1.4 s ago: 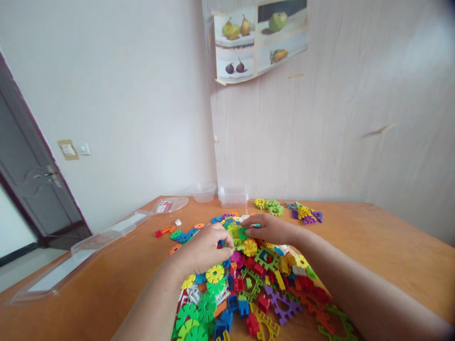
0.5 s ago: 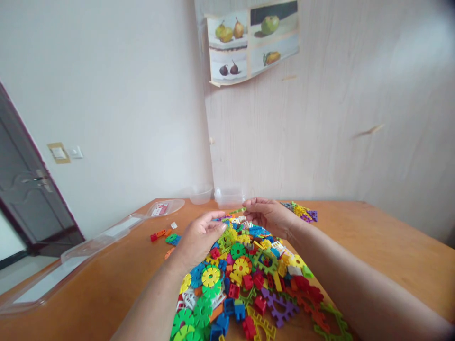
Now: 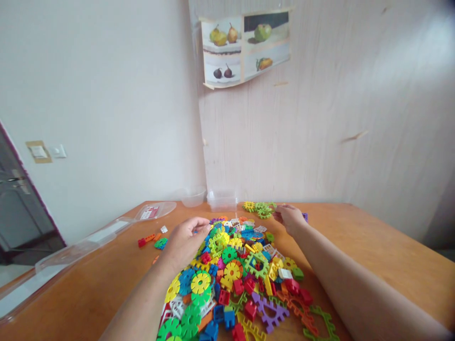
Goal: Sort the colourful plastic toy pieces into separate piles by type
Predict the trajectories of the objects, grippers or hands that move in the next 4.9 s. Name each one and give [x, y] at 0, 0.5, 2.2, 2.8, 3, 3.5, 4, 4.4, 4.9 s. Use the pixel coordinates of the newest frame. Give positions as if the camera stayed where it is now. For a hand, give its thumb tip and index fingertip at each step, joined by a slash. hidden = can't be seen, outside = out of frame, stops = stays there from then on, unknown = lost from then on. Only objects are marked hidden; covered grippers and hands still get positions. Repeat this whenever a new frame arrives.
lime green triangular piece: hidden hidden hidden hidden hidden hidden [222, 238] [224, 224] [290, 210]
left hand: [213, 225]/[211, 225] [213, 230]/[214, 230] [209, 222]/[207, 216] [202, 222]/[202, 220] [201, 227]/[203, 226] [219, 243]/[219, 232] [220, 236]/[217, 236] [220, 228]/[219, 226] [215, 225]/[214, 228]

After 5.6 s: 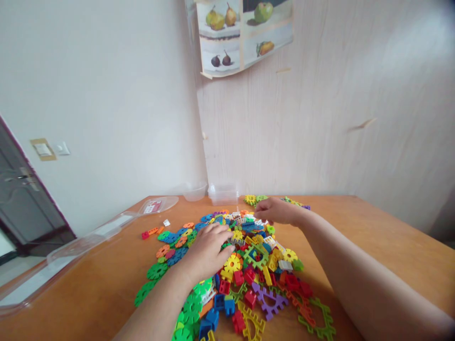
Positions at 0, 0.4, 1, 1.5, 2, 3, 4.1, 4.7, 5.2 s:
grey toothed piece: hidden [232, 234] [280, 192] [292, 204] hidden hidden hidden hidden hidden
lime green square frame piece: [256, 255] [256, 255] [256, 255] [256, 255] [256, 255] [242, 222] [262, 203] stops
left hand: [233, 247]/[236, 238] [231, 238]/[229, 240] [231, 238]/[234, 236] [232, 245]/[235, 243] [253, 273]/[255, 248] [233, 225]/[235, 226] [220, 219]/[220, 226] [218, 221]/[218, 226] [212, 224]/[210, 226]
right hand: [257, 218]/[260, 220] [239, 241]/[241, 243] [282, 191]/[281, 193] [298, 203]/[297, 204] [262, 220]/[263, 220] [249, 215]/[250, 218] [272, 202]/[269, 198] [268, 205]/[265, 204] [241, 221]/[246, 226]

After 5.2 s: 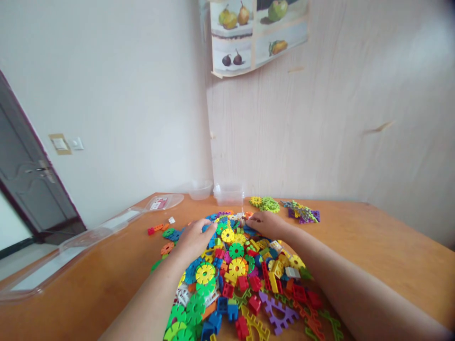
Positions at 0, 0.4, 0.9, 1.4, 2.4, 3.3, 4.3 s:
left hand: [217, 224]/[214, 226] [218, 220]/[221, 227] [226, 225]/[227, 229] [226, 235]/[230, 229] [227, 240]/[230, 235] [210, 213]/[214, 214] [180, 219]/[180, 226]
right hand: [247, 223]/[251, 228] [236, 235]/[232, 235] [249, 239]/[257, 242] [245, 259]/[237, 244] [244, 231]/[248, 236] [249, 208]/[251, 215] [289, 238]/[295, 250]

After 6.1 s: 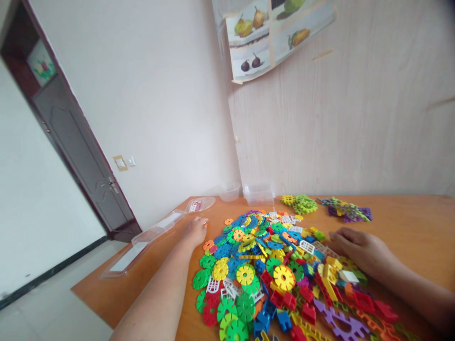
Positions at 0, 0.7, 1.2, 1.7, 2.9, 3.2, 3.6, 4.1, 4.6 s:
lime green toothed frame piece: hidden hidden hidden hidden [265, 241] [290, 202] [295, 202] [302, 202] [302, 202]
small white window piece: [204, 221] [194, 225] stops
left hand: [205, 227]/[209, 221] [182, 225]/[184, 223] [197, 216]/[198, 214] [250, 248]/[252, 238] [262, 236]/[260, 227] [250, 223]/[250, 221] [245, 222]/[246, 225] [245, 232]/[246, 233] [249, 261]/[250, 256]
right hand: [331, 237]/[340, 250] [329, 238]/[341, 253] [329, 237]/[341, 252] [329, 238]/[341, 252] [270, 237]/[272, 242] [296, 201]/[300, 207] unknown

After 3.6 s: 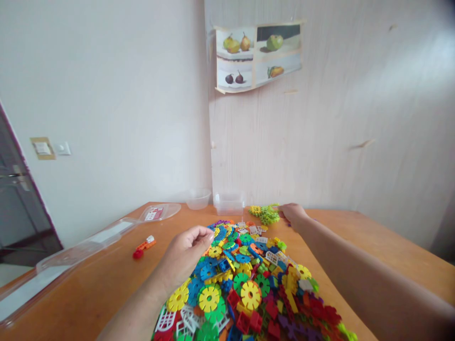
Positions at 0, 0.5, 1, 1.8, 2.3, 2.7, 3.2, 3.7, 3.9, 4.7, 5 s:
yellow toothed frame piece: hidden hidden hidden [225, 237] [261, 210] [256, 209] stops
left hand: [215, 235]/[215, 238] [214, 247]/[215, 248] [215, 281]/[217, 275] [219, 240]/[217, 246] [212, 234]/[212, 238] [210, 235]/[210, 241] [211, 235]/[211, 242] [209, 242]/[211, 243] [216, 253]/[221, 247] [230, 270]/[231, 260] [234, 267]/[238, 259]

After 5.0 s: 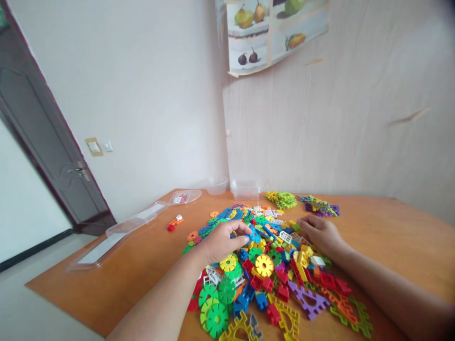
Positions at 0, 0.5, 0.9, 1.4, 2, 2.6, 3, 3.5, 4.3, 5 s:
left hand: [249, 240]/[252, 235] [241, 236]/[241, 235] [241, 248]/[245, 241] [240, 248]/[245, 247] [196, 218]/[196, 216] [176, 218]/[176, 216] [179, 216]/[179, 218] [187, 217]/[187, 219] [237, 230]/[245, 224] [237, 228]/[240, 226]

